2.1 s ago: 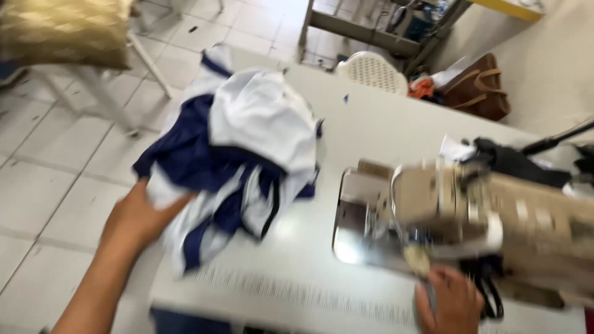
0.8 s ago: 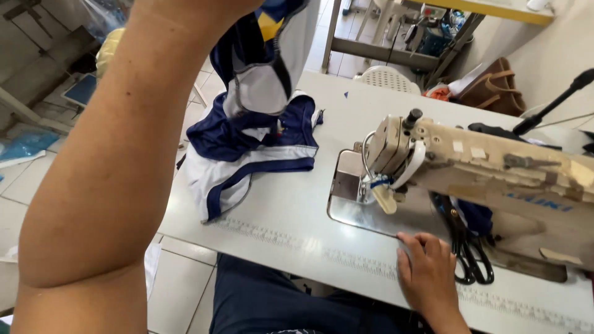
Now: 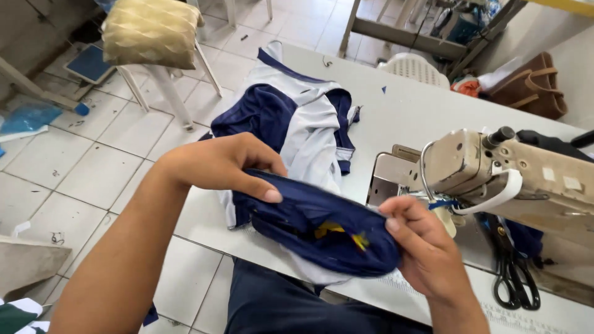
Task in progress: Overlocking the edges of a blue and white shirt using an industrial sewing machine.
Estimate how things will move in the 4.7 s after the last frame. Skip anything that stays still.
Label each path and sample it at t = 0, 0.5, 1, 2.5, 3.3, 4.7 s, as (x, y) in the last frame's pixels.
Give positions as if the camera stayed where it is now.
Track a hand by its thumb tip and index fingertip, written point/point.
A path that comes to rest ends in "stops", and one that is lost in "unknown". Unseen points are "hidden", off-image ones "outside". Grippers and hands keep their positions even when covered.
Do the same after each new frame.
blue and white shirt: (297, 176) (308, 176) (297, 175) (292, 171) (300, 165) (299, 162)
left hand: (275, 199)/(278, 197) (269, 213)/(263, 216) (394, 195)/(394, 189) (404, 250)/(404, 214) (403, 242)/(406, 209) (403, 247)/(405, 214)
right hand: (391, 220)/(381, 212) (373, 268)/(360, 264) (398, 297)/(394, 269) (409, 197)/(415, 193) (571, 302)/(573, 287) (428, 195)/(434, 195)

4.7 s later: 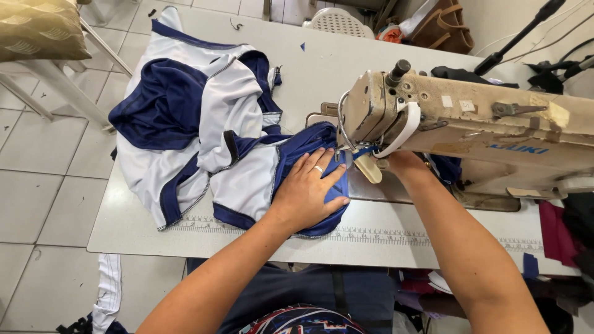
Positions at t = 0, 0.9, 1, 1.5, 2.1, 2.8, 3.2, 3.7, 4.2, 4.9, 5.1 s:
blue and white shirt: (227, 139) (231, 137) (232, 138) (234, 143) (231, 139) (227, 133) (228, 125) (228, 129) (235, 148) (238, 135) (229, 130)
left hand: (345, 201)/(342, 168) (333, 268)/(336, 265) (346, 279)/(347, 278) (351, 213)/(351, 185) (342, 204)/(342, 173) (338, 184)/(334, 160) (335, 171)/(336, 147) (303, 249)/(309, 242) (348, 214)/(343, 187) (338, 191)/(336, 165) (337, 183)/(335, 156)
right hand: (360, 145)/(368, 144) (345, 211)/(337, 201) (347, 224)/(341, 218) (353, 242)/(349, 239) (354, 226)/(349, 220) (348, 206)/(344, 201) (346, 196)/(341, 190) (346, 191)/(341, 179) (361, 241)/(353, 232) (352, 214)/(347, 209) (350, 209)/(347, 205)

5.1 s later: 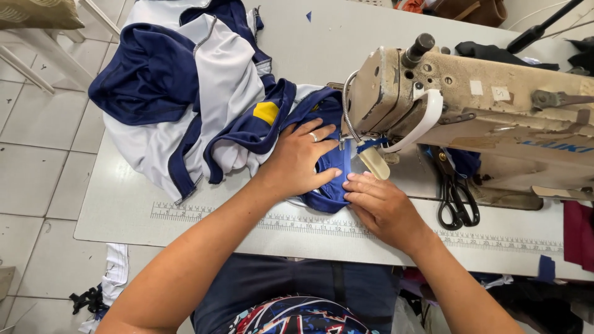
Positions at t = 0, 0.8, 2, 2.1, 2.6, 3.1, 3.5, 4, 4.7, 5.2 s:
blue and white shirt: (218, 111) (211, 102) (225, 125) (223, 120) (222, 117) (224, 131) (229, 139) (228, 128) (226, 125) (227, 122)
left hand: (337, 173)/(336, 144) (322, 149)/(301, 111) (337, 193)/(338, 168) (334, 186)/(336, 163) (334, 167)/(337, 139) (354, 303)/(339, 282) (332, 206)/(345, 188) (330, 179)/(342, 165) (327, 179)/(342, 168) (326, 166)/(341, 159)
right hand: (349, 203)/(346, 199) (344, 180)/(343, 179) (350, 216)/(344, 209) (348, 210)/(343, 204) (347, 192)/(341, 187) (351, 212)/(330, 198) (355, 236)/(347, 228) (347, 215)/(348, 203) (354, 197)/(352, 186) (355, 186)/(351, 174)

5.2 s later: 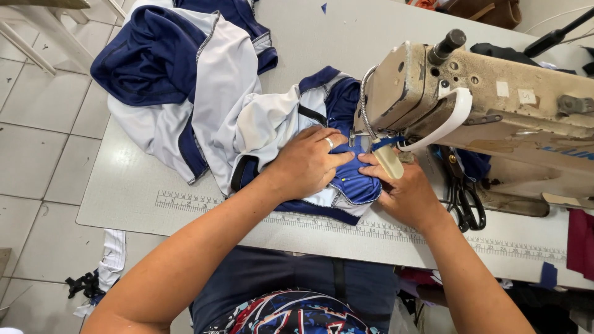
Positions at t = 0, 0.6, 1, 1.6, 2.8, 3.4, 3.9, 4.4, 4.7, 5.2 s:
blue and white shirt: (237, 111) (232, 108) (234, 102) (242, 107) (237, 88) (228, 90) (247, 93) (255, 96) (249, 98) (227, 125)
left hand: (335, 162)/(351, 155) (335, 161)/(351, 151) (334, 161)/(351, 150) (317, 185)/(304, 140) (340, 176)/(350, 160) (339, 181)/(352, 163) (346, 184)/(359, 167) (327, 159)/(334, 134) (303, 196)/(301, 172) (306, 210)/(323, 164)
right hand: (364, 184)/(360, 171) (447, 228)/(434, 190) unknown

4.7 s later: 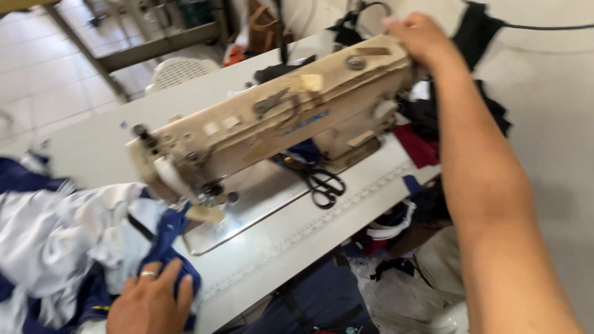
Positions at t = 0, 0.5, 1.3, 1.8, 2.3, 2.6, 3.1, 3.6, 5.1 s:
blue and white shirt: (70, 246) (89, 269) (50, 284) (78, 275) (82, 273) (78, 275) (73, 273) (74, 277) (72, 261)
black scissors: (317, 182) (317, 182) (317, 182) (317, 182) (317, 182) (317, 182) (316, 181) (290, 212) (329, 192)
left hand: (187, 278)/(177, 259) (191, 289)/(176, 245) (0, 320)/outside (199, 268)/(194, 246) (215, 282)/(198, 255) (210, 279)/(202, 263) (185, 253)/(189, 265) (177, 248)/(185, 260) unknown
right hand: (394, 22)/(405, 39) (280, 252)/(285, 247) (145, 315)/(138, 312) (221, 266)/(231, 274) (221, 253)/(230, 261) (211, 259)/(213, 264) (261, 154)/(273, 145) (249, 233)/(247, 226) (414, 103)/(411, 105)

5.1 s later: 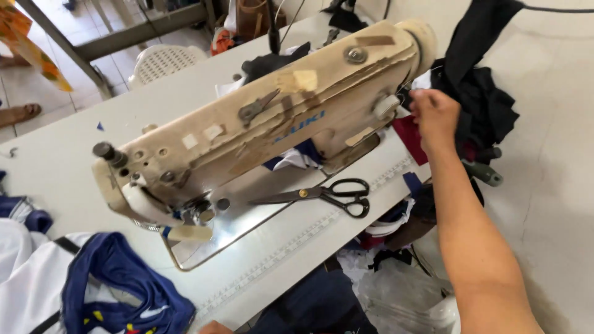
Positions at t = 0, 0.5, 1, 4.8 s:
right hand: (414, 97)/(411, 99) (408, 80)/(403, 88) (396, 92)/(400, 104) (271, 200)/(266, 192)

